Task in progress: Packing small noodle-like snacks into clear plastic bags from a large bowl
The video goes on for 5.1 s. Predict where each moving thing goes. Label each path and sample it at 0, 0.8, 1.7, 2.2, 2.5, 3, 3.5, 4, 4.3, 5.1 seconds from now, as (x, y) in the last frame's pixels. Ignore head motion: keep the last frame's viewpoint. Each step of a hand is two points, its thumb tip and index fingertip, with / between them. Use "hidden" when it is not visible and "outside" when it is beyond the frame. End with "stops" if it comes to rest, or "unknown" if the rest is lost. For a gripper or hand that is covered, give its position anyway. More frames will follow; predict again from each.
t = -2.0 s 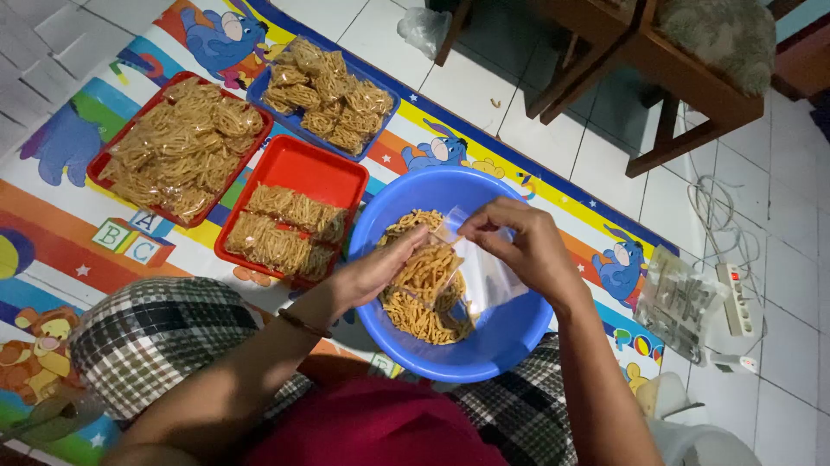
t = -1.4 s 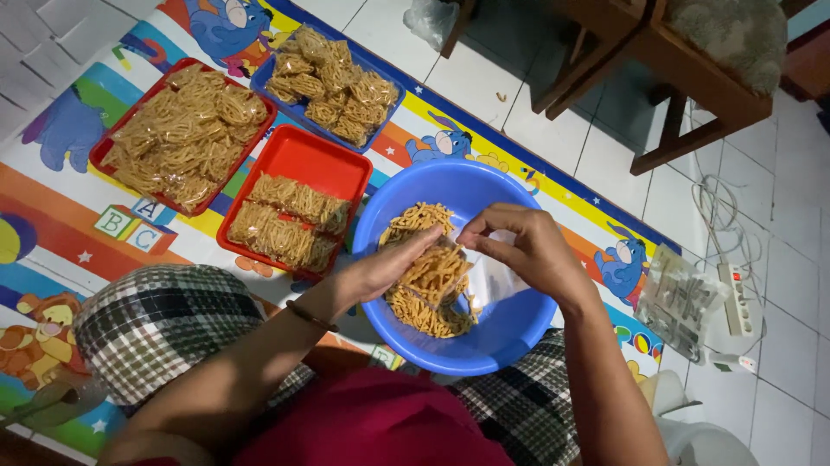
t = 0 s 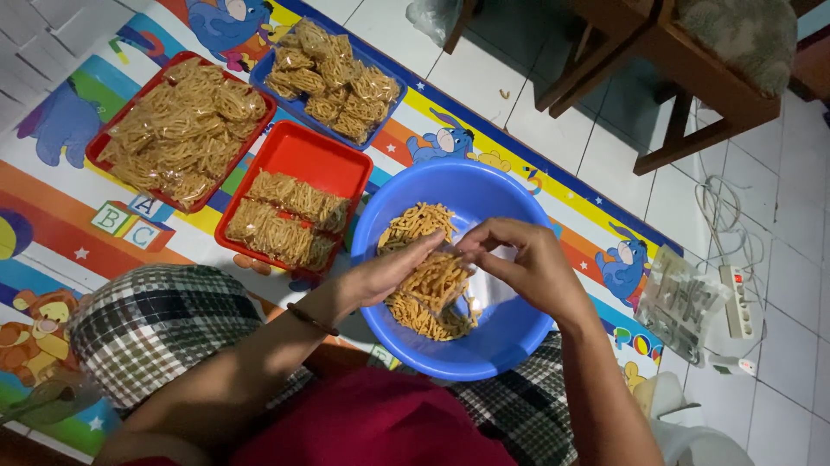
clear plastic bag filled with noodle snacks: (438, 278) (441, 279) (443, 283) (443, 284) (438, 286) (422, 302) (435, 277) (430, 286) (438, 286) (434, 298)
left hand: (434, 234)/(463, 250) (443, 291)/(452, 271) (455, 288)/(467, 264) (457, 291)/(463, 272) (450, 289)/(457, 275) (449, 289)/(454, 286) (442, 263)/(447, 253) (436, 262)/(444, 237) (437, 268)/(452, 250) (440, 270)/(460, 262)
right hand: (470, 259)/(463, 250) (465, 275)/(460, 243) (466, 293)/(462, 275) (470, 284)/(463, 259) (448, 302)/(440, 242) (457, 300)/(432, 248) (463, 253)/(502, 192) (458, 242)/(458, 246) (459, 242)/(470, 255) (598, 363)/(604, 352)

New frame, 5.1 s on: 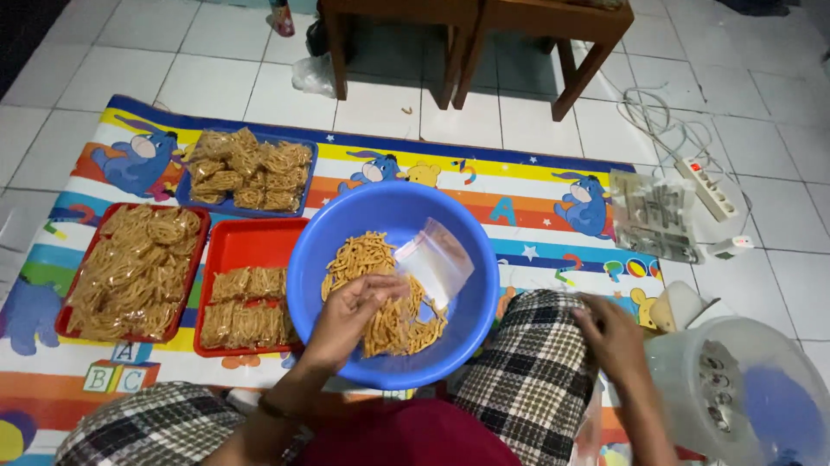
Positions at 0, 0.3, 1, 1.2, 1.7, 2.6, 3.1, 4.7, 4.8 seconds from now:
clear plastic bag filled with noodle snacks: (388, 321) (394, 315) (379, 310) (384, 311) (387, 319) (377, 297) (397, 289) (234, 270) (235, 273)
left hand: (382, 294)/(398, 279) (389, 292)/(393, 283) (373, 276)/(385, 280) (378, 281)/(387, 272) (373, 288)/(385, 285) (361, 299)/(349, 292) (388, 309)/(379, 260) (212, 279)/(204, 276) (206, 274)/(189, 282)
right hand: (575, 310)/(580, 297) (640, 318)/(640, 319) (395, 279)/(391, 273) (395, 276)/(392, 266) (405, 286)/(398, 284) (439, 298)/(420, 276) (399, 306)/(398, 273) unknown

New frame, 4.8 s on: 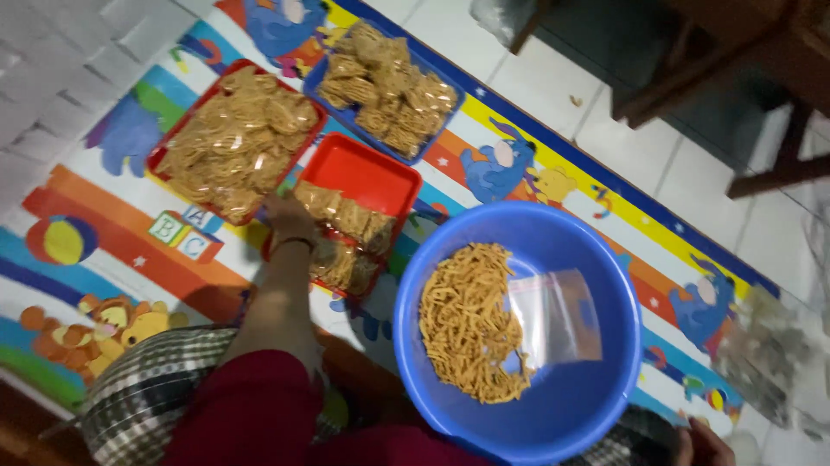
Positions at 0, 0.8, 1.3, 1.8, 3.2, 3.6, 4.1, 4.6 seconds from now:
clear plastic bag filled with noodle snacks: (315, 201) (290, 216) stops
small clear plastic bag: hidden (520, 306) (517, 311) (521, 326) (524, 346) (521, 344) (512, 347) (506, 371)
left hand: (286, 185)/(267, 185) (473, 374)/(526, 323) (462, 357)/(489, 331) (457, 343)/(480, 318) (502, 326)/(531, 296) (494, 315)/(534, 293) (478, 329)/(537, 295) (487, 352)/(533, 335)
right hand: (685, 433)/(697, 427) (518, 319)/(520, 273) (514, 317)/(520, 276) (538, 305)/(539, 300) (541, 338)/(554, 311) (533, 339)/(552, 309) (554, 310)/(571, 272) (521, 327)/(536, 284)

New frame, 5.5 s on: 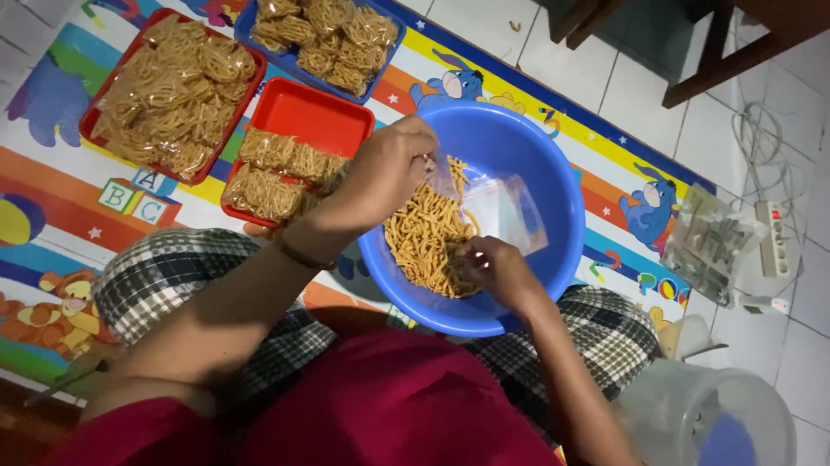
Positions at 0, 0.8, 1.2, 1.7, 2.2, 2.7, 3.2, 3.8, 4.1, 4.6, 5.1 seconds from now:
small clear plastic bag: (438, 179) (427, 199) (440, 199) (441, 210) (445, 213) (444, 208) (451, 215) (454, 218) stops
handful of noodle snacks: hidden hidden (444, 250) (439, 241) (443, 248) (485, 236) (483, 210) (484, 207) (480, 211) (479, 208) (469, 209)
left hand: (422, 160)/(435, 169) (409, 186)/(424, 187) (425, 188)/(431, 191) (431, 199)/(446, 201) (429, 199)/(454, 196) (427, 199)/(447, 186) (444, 213)/(458, 192) (450, 213)/(456, 191) (450, 215)/(457, 187) (457, 222)/(464, 195) (458, 220)/(467, 197)
right hand: (469, 270)/(466, 256) (433, 288)/(426, 245) (426, 281)/(429, 251) (426, 282)/(426, 258) (435, 281)/(429, 254) (471, 264)/(475, 239) (476, 228)/(475, 211) (473, 224)/(473, 204) (472, 226)/(472, 206) (469, 233)/(475, 202) (474, 221)/(470, 200)

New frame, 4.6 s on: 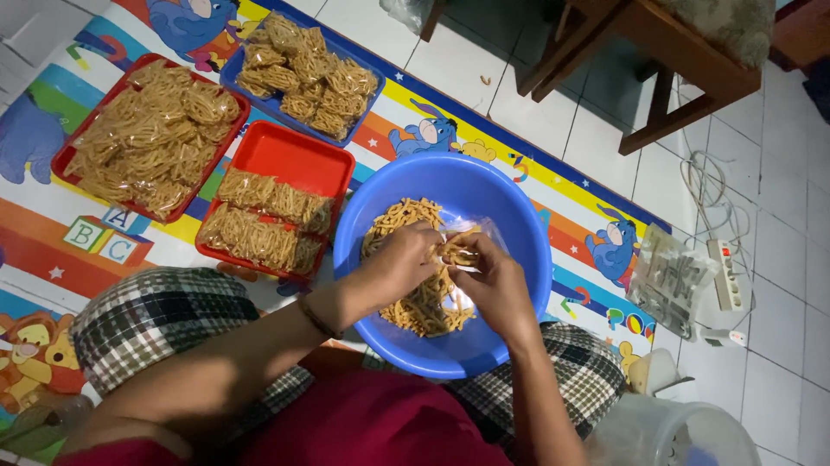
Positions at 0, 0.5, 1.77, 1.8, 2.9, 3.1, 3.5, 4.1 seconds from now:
small clear plastic bag: (441, 259) (439, 260) (426, 249) (425, 250) (445, 217) (446, 229) (447, 231) (421, 207)
handful of noodle snacks: (458, 252) (449, 254) hidden hidden (434, 219) (431, 237) (433, 237) (404, 217)
left hand: (438, 265)/(444, 240) (438, 263)/(447, 241) (422, 260)/(418, 256) (422, 259)/(417, 255) (411, 184)/(436, 181) (423, 197)/(456, 201) (432, 210)/(456, 203) (398, 189)/(418, 184)
right hand: (449, 276)/(455, 247) (454, 265)/(450, 245) (438, 248)/(432, 249) (438, 249)/(431, 249) (492, 233)/(485, 224) (487, 235)/(482, 229) (485, 248)/(487, 225) (450, 295)/(451, 251)

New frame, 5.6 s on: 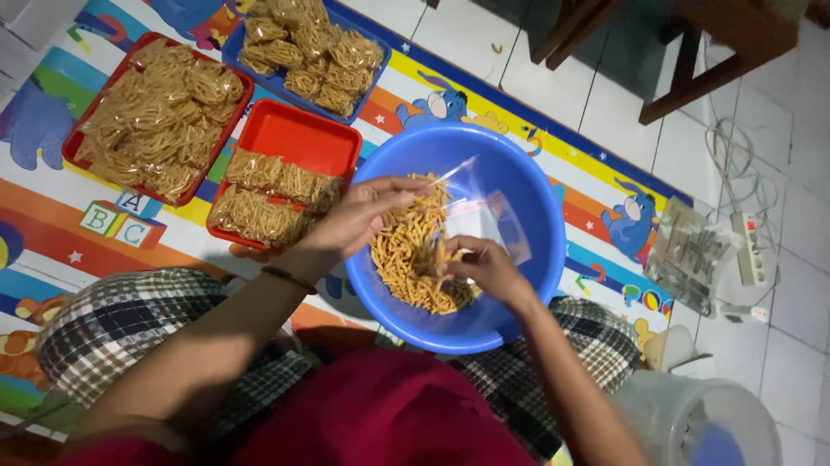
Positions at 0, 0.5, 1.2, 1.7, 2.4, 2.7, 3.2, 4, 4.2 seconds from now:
small clear plastic bag: (425, 194) (426, 215) (437, 232) (440, 230) (447, 237) (446, 231) (444, 233) (453, 228) (455, 224)
handful of noodle snacks: (410, 207) (414, 215) (423, 233) (429, 233) (433, 240) (433, 234) hidden hidden hidden
handful of noodle snacks: (436, 259) (468, 281) (513, 241) (494, 227) (479, 234) (470, 225) (455, 230) (455, 226) (458, 223)
left hand: (409, 196)/(422, 181) (420, 221)/(434, 192) (424, 244)/(443, 217) (428, 243)/(452, 208) (434, 247)/(455, 214) (437, 239)/(457, 205) (433, 243)/(450, 211) stops
right hand: (439, 276)/(439, 256) (466, 284)/(460, 262) (516, 242)/(505, 221) (498, 239)/(490, 208) (496, 233)/(493, 210) (484, 226)/(484, 205) (482, 224)/(475, 213) (506, 230)/(504, 216) (497, 239)/(498, 216)

